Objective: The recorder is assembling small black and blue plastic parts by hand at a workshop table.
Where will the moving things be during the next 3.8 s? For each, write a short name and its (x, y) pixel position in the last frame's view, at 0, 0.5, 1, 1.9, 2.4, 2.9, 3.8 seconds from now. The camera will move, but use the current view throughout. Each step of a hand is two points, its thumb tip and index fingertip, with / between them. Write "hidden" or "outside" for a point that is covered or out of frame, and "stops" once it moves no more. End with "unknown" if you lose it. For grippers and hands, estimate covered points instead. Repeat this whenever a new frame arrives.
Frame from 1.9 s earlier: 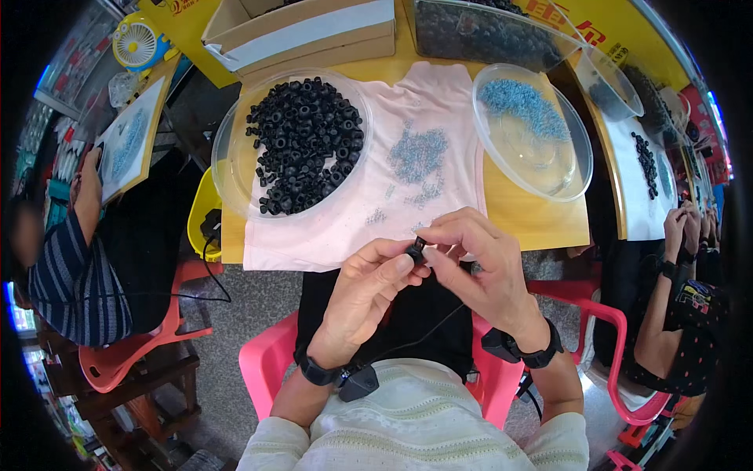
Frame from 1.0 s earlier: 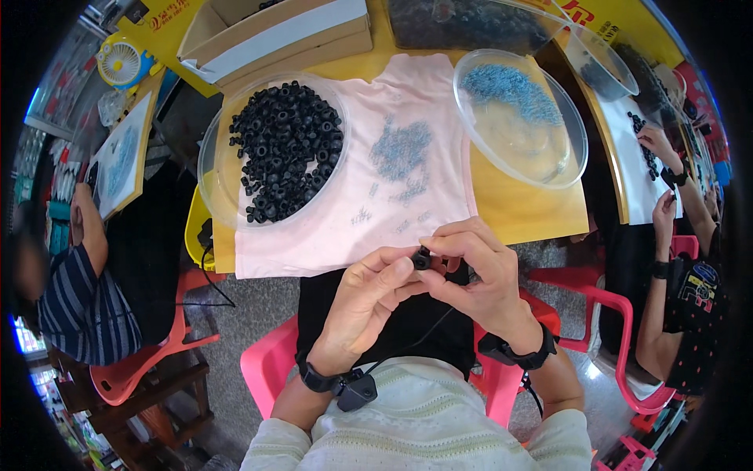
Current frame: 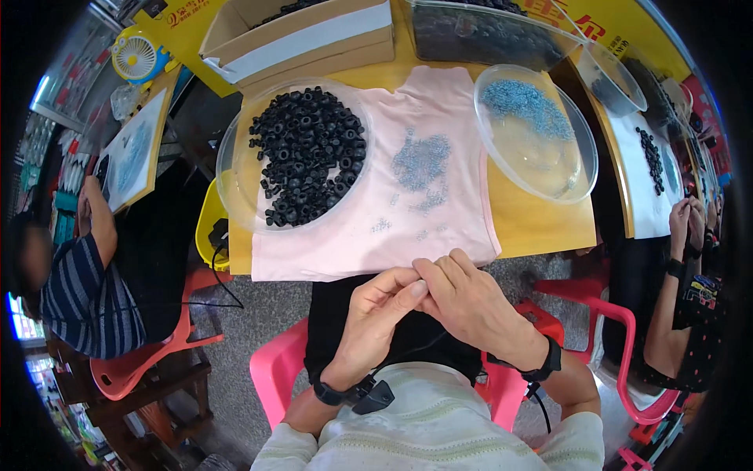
black plastic assembly: (476, 171) outside hidden hidden hidden hidden hidden
black cylindrical plastic housing: hidden hidden hidden (327, 187) (350, 249) (380, 260) (393, 289)
left hand: (416, 287)/(429, 278) (278, 211)/(276, 199) (262, 193)/(259, 182) (327, 196)/(317, 180) (347, 264)/(340, 240) (376, 273)/(373, 246) (392, 300)/(394, 276)
right hand: (418, 301)/(427, 274) outside (494, 23)/(493, 20) (401, 246)/(394, 232) (399, 224)/(395, 214) (407, 252)/(404, 241) (398, 290)/(407, 271)

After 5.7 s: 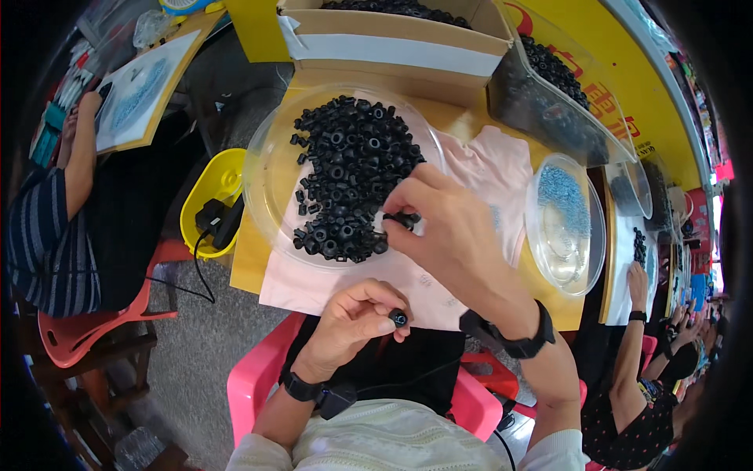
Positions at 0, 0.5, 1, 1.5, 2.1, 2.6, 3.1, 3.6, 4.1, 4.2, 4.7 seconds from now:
black cylindrical plastic housing: (398, 317) (417, 330) (467, 357) (462, 366) (453, 367) (451, 366) (454, 369) (457, 362) (456, 356) stops
small black plastic cap: (402, 219) (493, 310) (496, 358) (478, 373) (468, 373) (472, 372) (463, 371) (466, 363) (463, 352) stops
left hand: (388, 323)/(397, 307) (408, 334)/(415, 316) (461, 365)/(464, 344) (453, 373)/(463, 353) (444, 376)/(455, 354) (442, 376)/(451, 353) (445, 376)/(453, 357) (444, 370)/(453, 355) (444, 363)/(449, 348) (445, 362)/(451, 348) (445, 355)/(456, 348)
right hand: (397, 227)/(402, 216) (494, 319)/(496, 303) (501, 363)/(503, 343) (479, 376)/(485, 364) (472, 378)/(477, 365) (479, 376)/(481, 363) (470, 373)/(476, 361) (469, 367)/(476, 357) (456, 373)/(477, 354) (458, 369)/(479, 352) (459, 364)/(479, 349)

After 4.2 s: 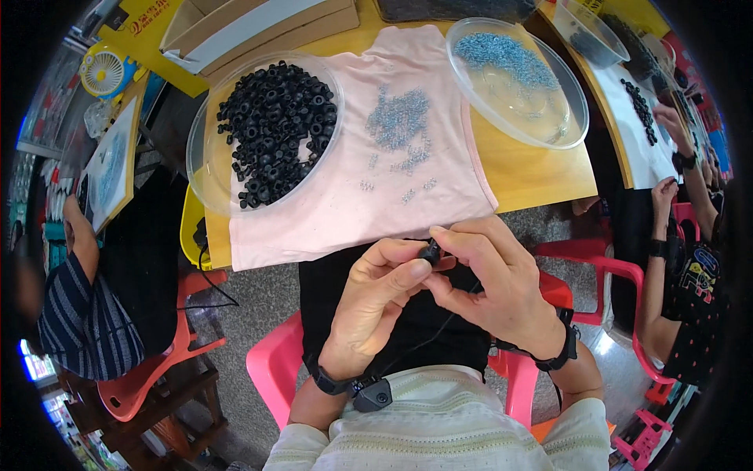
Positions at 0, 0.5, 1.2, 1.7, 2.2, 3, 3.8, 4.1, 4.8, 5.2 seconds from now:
black cylindrical plastic housing: (428, 254) (432, 254) (426, 252) (426, 244) (428, 242) (411, 244) (424, 262) (425, 259) (427, 250) (415, 241)
small black plastic cap: (434, 246) (433, 247) hidden hidden hidden hidden hidden hidden hidden (426, 233)
left hand: (418, 268)/(420, 249) (413, 258)/(425, 247) (412, 263)/(414, 253) (416, 255)/(415, 241) (418, 251)/(421, 233) (399, 249)/(405, 238) (421, 269)/(435, 258) (426, 288)/(439, 283) (422, 261)/(428, 238) (416, 253)/(421, 228)
right hand: (440, 274)/(442, 239) (441, 267)/(443, 235) (437, 268)/(436, 231) (437, 259)/(438, 227) (436, 258)/(443, 229) (411, 268)/(420, 220) (417, 276)/(445, 257) (429, 292)/(446, 276) (433, 258)/(419, 212) (430, 238)/(416, 209)

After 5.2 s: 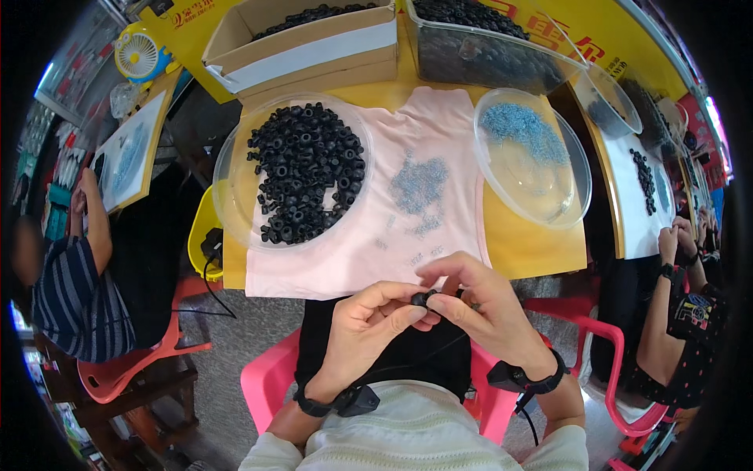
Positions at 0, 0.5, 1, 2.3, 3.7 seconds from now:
black cylindrical plastic housing: (419, 300) (426, 306) (432, 303) (437, 303) (444, 304)
small black plastic cap: (429, 296) (435, 302) (439, 296) (445, 300) hidden
left hand: (418, 311)/(425, 289) (417, 313)/(425, 300) (423, 311)/(431, 298) (424, 306)/(433, 294) (431, 307)/(442, 293)
right hand: (432, 300)/(424, 273) (441, 307)/(438, 287) (438, 322)/(443, 286) (450, 304)/(448, 289) (445, 320)/(448, 287)

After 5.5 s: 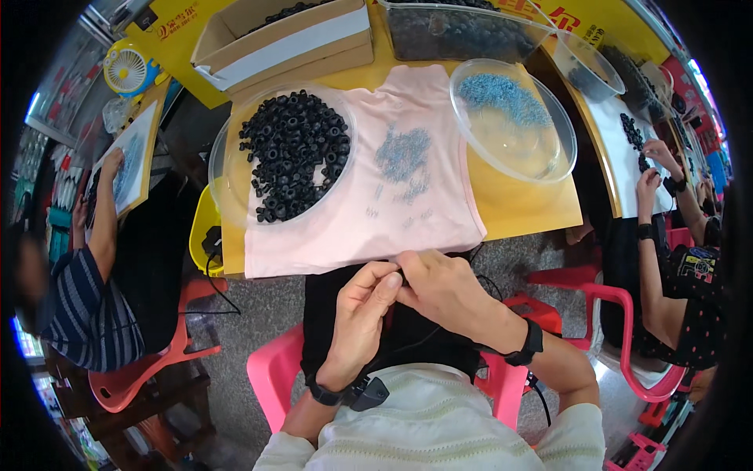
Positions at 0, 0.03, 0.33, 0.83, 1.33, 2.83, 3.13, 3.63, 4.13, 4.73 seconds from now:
black cylindrical plastic housing: (401, 276) (401, 276) (408, 280) (398, 264) (397, 261) (407, 276) (411, 267) (415, 269) (423, 270) (428, 270)
small black plastic cap: hidden hidden (418, 276) (406, 259) (406, 255) hidden hidden hidden hidden hidden
left hand: (395, 279)/(403, 269) (395, 280)/(402, 269) (402, 288)/(414, 268) (394, 272)/(401, 252) (388, 268)/(399, 253) (397, 277)/(408, 267) (396, 267)/(410, 257) (401, 270)/(413, 260) (409, 270)/(421, 262) (415, 266)/(420, 256)
right hand: (396, 288)/(409, 269) (395, 287)/(407, 267) (412, 301)/(395, 241) (411, 266)/(387, 224) (416, 257)/(408, 243) (422, 276)/(413, 260) (424, 270)/(416, 251) (420, 282)/(423, 251) stops

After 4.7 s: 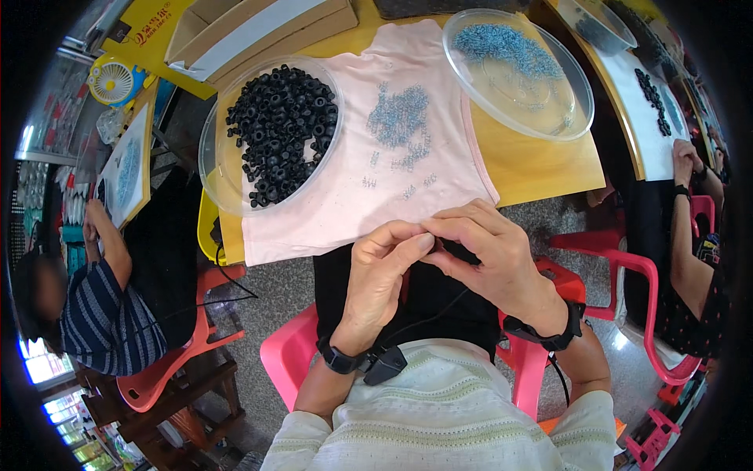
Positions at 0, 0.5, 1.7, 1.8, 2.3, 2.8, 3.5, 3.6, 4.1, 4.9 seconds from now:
black cylindrical plastic housing: (435, 244) (428, 239) (411, 231) (405, 229) (402, 226) (408, 213) (457, 195) hidden hidden hidden
left hand: (421, 240)/(426, 229) (420, 246)/(433, 232) (396, 242)/(411, 223) (395, 239)/(408, 221) (388, 233)/(401, 219) (398, 221)/(406, 201) (454, 205)/(456, 189) (446, 206)/(446, 191) (434, 212)/(436, 189) (498, 218)/(506, 188)
right hand: (434, 258)/(433, 225) (425, 253)/(433, 219) (410, 241)/(402, 197) (406, 238)/(401, 197) (393, 242)/(405, 216) (404, 234)/(406, 188) (472, 163)/(473, 146) (450, 159)/(451, 139) (433, 156)/(447, 113) (441, 164)/(444, 112)

